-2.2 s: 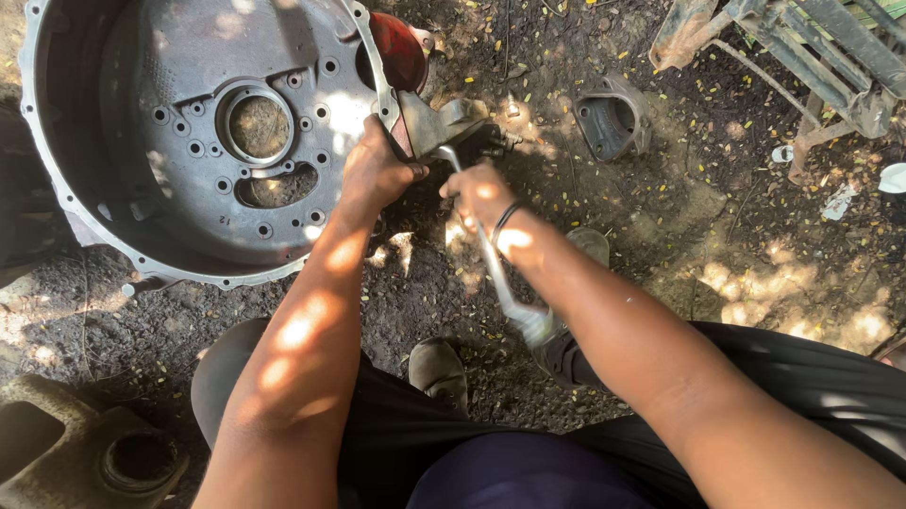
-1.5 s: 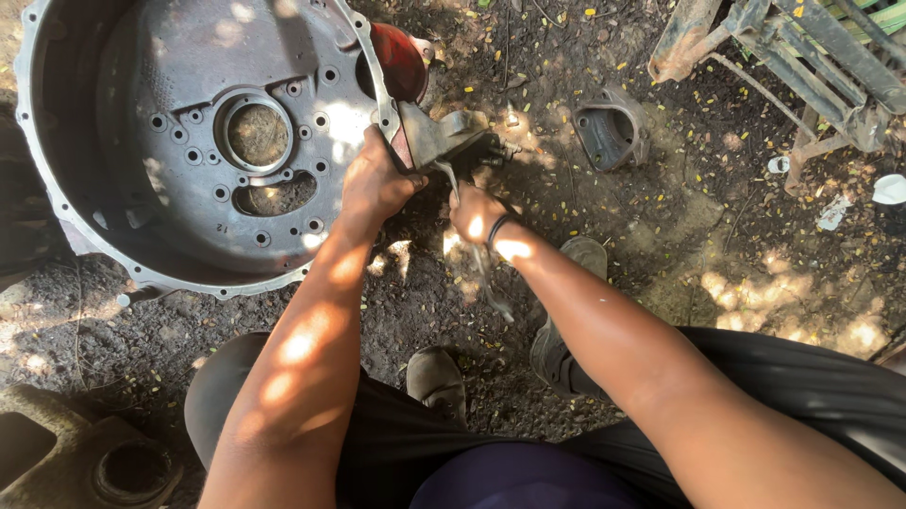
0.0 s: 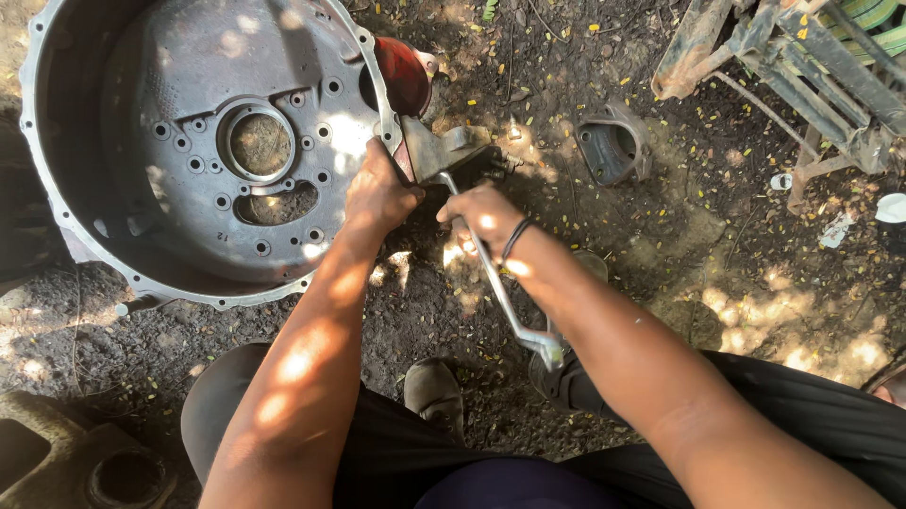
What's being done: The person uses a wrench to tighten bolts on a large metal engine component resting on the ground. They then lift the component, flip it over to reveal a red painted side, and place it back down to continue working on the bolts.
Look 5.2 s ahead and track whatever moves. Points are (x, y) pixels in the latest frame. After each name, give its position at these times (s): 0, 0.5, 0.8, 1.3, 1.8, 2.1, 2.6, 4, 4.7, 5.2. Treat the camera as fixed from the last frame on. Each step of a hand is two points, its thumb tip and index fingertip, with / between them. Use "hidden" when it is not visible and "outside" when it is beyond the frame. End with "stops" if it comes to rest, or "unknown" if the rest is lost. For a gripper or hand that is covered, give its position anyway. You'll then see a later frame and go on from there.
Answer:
long silver offset ring wrench: (491, 269) (461, 278) (482, 264) (486, 276) (477, 267) (471, 250) (488, 271) (469, 249) (498, 264) (476, 268)
left hand: (420, 195)/(378, 149) (404, 190)/(379, 147) (402, 189)/(382, 150) (402, 190)/(380, 150) (401, 184)/(380, 147) (406, 188)/(383, 146) (408, 183)/(384, 144) (407, 187)/(382, 145) (401, 180)/(383, 145) (406, 179)/(382, 144)
right hand: (444, 209)/(447, 218) (451, 212)/(450, 222) (459, 216)/(460, 227) (451, 224)/(456, 240) (454, 221)/(454, 227) (451, 210)/(461, 209) (444, 204)/(452, 212) (455, 215)/(465, 205) (450, 203)/(459, 209) (469, 205)/(468, 213)

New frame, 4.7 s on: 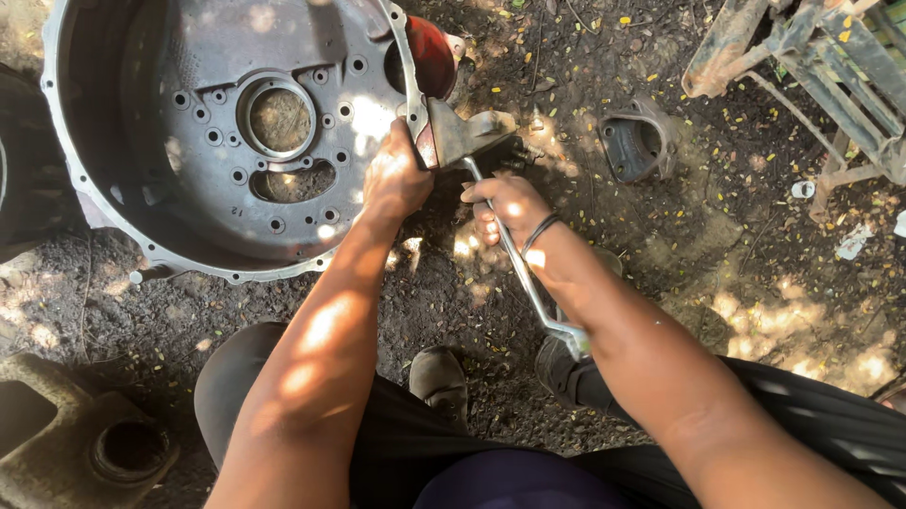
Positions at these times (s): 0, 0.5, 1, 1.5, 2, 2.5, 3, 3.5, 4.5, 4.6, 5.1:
long silver offset ring wrench: (514, 257) (490, 260) (484, 242) (489, 253) (520, 249) (502, 252) (474, 244) (488, 250) (509, 254) (509, 253) (489, 257)
left hand: (419, 167)/(403, 129) (424, 165)/(402, 129) (426, 173)/(402, 128) (427, 173)/(402, 131) (427, 174)/(399, 125) (425, 175)/(400, 135) (425, 173)/(400, 129) (419, 176)/(399, 125) (428, 171)/(394, 118) (427, 175)/(398, 125) (434, 180)/(398, 122)
right hand: (468, 192)/(478, 199) (487, 196)/(485, 203) (474, 206)/(487, 180) (473, 206)/(481, 205) (467, 194)/(472, 198) (492, 188)/(494, 187) (460, 212)/(461, 204) (478, 219)/(484, 188) (467, 191)/(482, 200) (467, 190)/(478, 195) (485, 195)/(482, 206)

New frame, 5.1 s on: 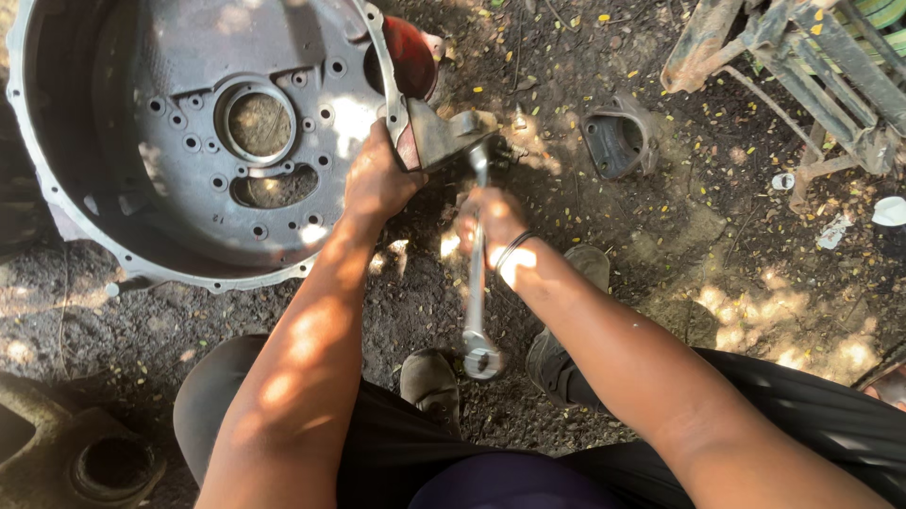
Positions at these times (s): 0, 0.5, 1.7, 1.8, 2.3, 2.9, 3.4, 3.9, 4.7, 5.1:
long silver offset ring wrench: (478, 257) (465, 238) (478, 251) (473, 241) (474, 245) (496, 256) (496, 262) (481, 250) (482, 248) (478, 235)
right hand: (473, 196)/(471, 207) (455, 212)/(461, 211) (463, 214)/(463, 210) (465, 218)/(471, 198) (463, 215)/(471, 191) (455, 208)/(459, 214) (463, 215)/(466, 219) (459, 213)/(464, 213) (469, 220)/(483, 195) (470, 215)/(483, 186)

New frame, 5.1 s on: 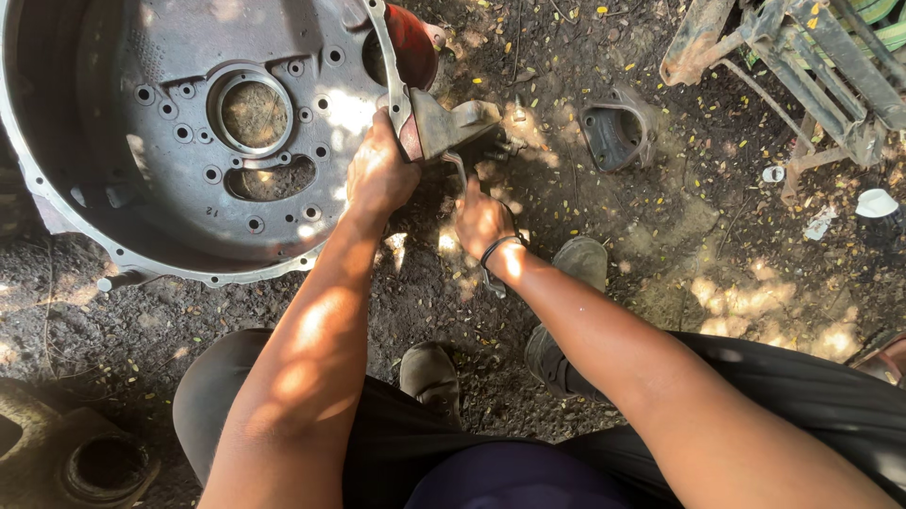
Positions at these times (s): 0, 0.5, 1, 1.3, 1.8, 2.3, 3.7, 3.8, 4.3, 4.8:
long silver offset ring wrench: (473, 228) (479, 247) (478, 248) (488, 254) (486, 256) (488, 250) (480, 229) (480, 228) (486, 240) (481, 258)
left hand: (411, 168)/(384, 113) (414, 166)/(382, 111) (419, 163)/(386, 105) (418, 161)/(390, 124) (416, 168)/(387, 125) (414, 170)/(385, 128) (438, 205)/(377, 122) (439, 200)/(377, 119) (431, 197)/(381, 121) (430, 199)/(378, 122)
right hand: (465, 208)/(478, 178) (463, 211)/(466, 201) (463, 238)/(464, 233) (458, 237)/(473, 244) (455, 212)/(457, 218) (464, 216)/(466, 219) (473, 291)/(485, 288) (473, 292)/(487, 288) (474, 298)/(484, 297) (458, 260)/(459, 265)

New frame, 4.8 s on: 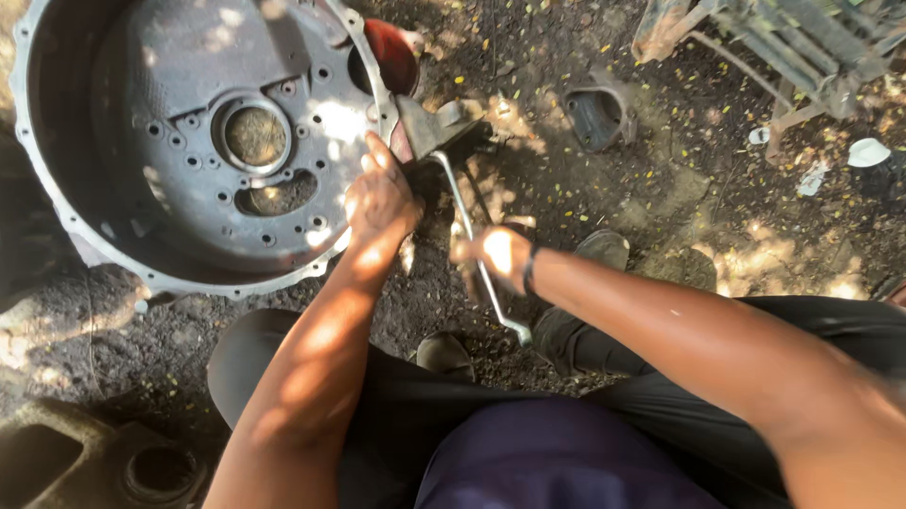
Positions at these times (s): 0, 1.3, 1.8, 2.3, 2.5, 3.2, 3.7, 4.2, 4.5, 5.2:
long silver offset ring wrench: (476, 249) (477, 235) (472, 224) (480, 224) (477, 219) (477, 232) (499, 224) (478, 210) (474, 219) (480, 210)
left hand: (420, 199)/(360, 132) (403, 192)/(360, 136) (410, 187)/(363, 136) (426, 192)/(368, 143) (428, 186)/(367, 134) (415, 178)/(374, 135) (403, 175)/(370, 135) (406, 181)/(370, 138) (404, 178)/(371, 135) (422, 205)/(377, 141)
right hand: (453, 253)/(455, 258) (456, 225)/(462, 232) (471, 273)/(482, 277) (478, 274)/(491, 268) (478, 272)/(496, 263) (458, 240)/(459, 247) (476, 202)/(487, 190) (462, 195)/(465, 206) (457, 207)/(460, 211) (476, 255)/(491, 272)

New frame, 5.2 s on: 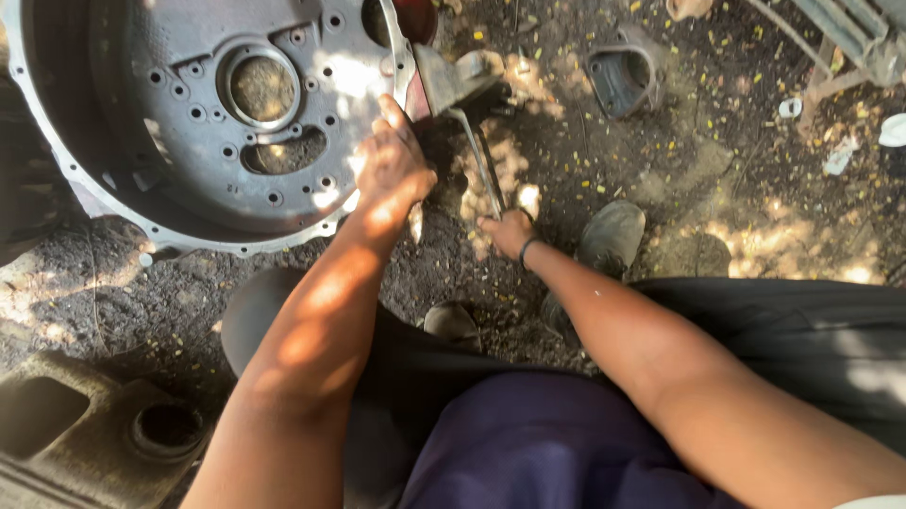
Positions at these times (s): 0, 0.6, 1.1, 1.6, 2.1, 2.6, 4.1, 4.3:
left hand: (424, 170)/(377, 102) (406, 171)/(413, 155) (410, 175)/(413, 158) (425, 158)/(386, 117) (405, 161)/(380, 131) (409, 156)/(388, 131) (411, 154)/(371, 76) (409, 156)/(367, 78)
right hand: (479, 224)/(495, 241) (478, 215)/(494, 235) (484, 209)/(494, 233) (486, 211)/(493, 237) (484, 218)/(496, 249) (484, 215)/(494, 232) (469, 176)/(474, 176) (468, 179)/(474, 182)

